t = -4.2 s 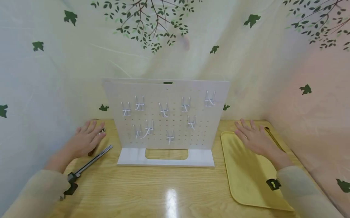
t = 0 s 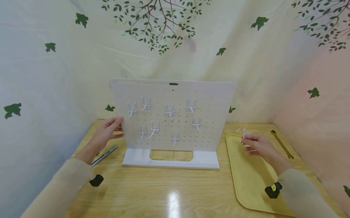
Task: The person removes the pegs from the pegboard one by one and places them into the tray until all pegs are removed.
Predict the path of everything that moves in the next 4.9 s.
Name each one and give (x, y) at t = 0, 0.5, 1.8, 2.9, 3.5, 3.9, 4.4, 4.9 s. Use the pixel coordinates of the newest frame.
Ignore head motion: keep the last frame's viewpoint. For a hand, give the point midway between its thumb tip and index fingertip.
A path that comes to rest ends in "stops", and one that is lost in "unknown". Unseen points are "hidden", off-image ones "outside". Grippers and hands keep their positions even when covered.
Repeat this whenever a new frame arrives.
white wire peg hook: (243, 133) (242, 137) (237, 142) stops
right hand: (241, 139) (240, 145) (237, 146) (216, 120) (193, 112) (189, 111) stops

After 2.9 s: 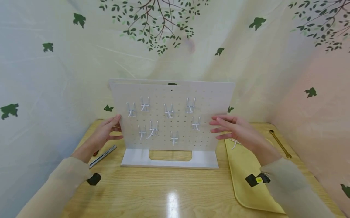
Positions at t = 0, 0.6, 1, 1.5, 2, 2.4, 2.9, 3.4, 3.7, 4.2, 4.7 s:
white wire peg hook: (190, 107) (190, 107) (190, 107) (190, 106) (191, 105) (199, 105) (215, 114) (235, 126) (239, 131) (252, 134) (255, 137)
right hand: (215, 120) (192, 112) (188, 111) (188, 110) (188, 112) (196, 114) (211, 123) (231, 135) (237, 139) (248, 138) (252, 141)

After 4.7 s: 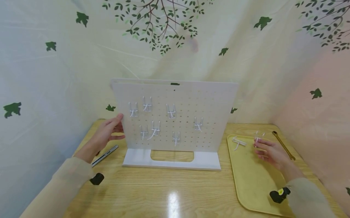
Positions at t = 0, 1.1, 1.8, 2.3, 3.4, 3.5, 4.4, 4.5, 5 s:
right hand: (256, 142) (251, 147) (253, 148) (253, 148) (223, 137) (217, 135) (186, 117) (182, 117) (170, 114)

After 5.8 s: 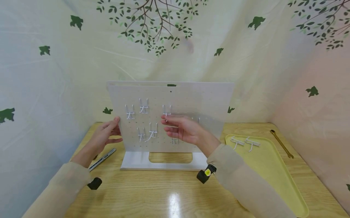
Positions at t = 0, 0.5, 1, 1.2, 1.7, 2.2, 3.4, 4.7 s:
white wire peg hook: (167, 113) (167, 113) (167, 113) (167, 113) (171, 111) (175, 108) (233, 109) (266, 134)
right hand: (164, 118) (164, 118) (164, 118) (165, 119) (169, 118) (173, 116) (229, 119) (263, 139)

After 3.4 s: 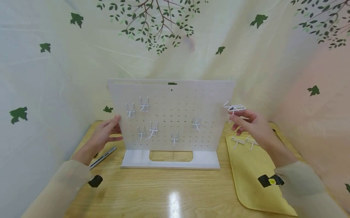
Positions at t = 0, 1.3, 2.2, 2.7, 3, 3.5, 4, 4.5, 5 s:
white wire peg hook: (235, 108) (267, 133) (265, 142) (265, 144) stops
right hand: (230, 118) (263, 137) (261, 147) (261, 147) (261, 147) (262, 147) (250, 135) (222, 125) (182, 115)

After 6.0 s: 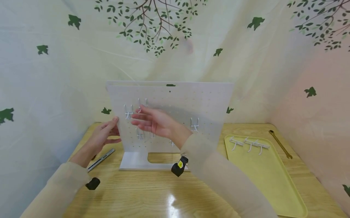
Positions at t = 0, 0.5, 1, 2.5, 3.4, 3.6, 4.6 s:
white wire peg hook: (142, 105) (142, 105) (142, 105) (185, 106) (225, 115) (236, 117) (244, 147)
right hand: (138, 109) (137, 110) (137, 110) (180, 115) (220, 124) (232, 129) (243, 153)

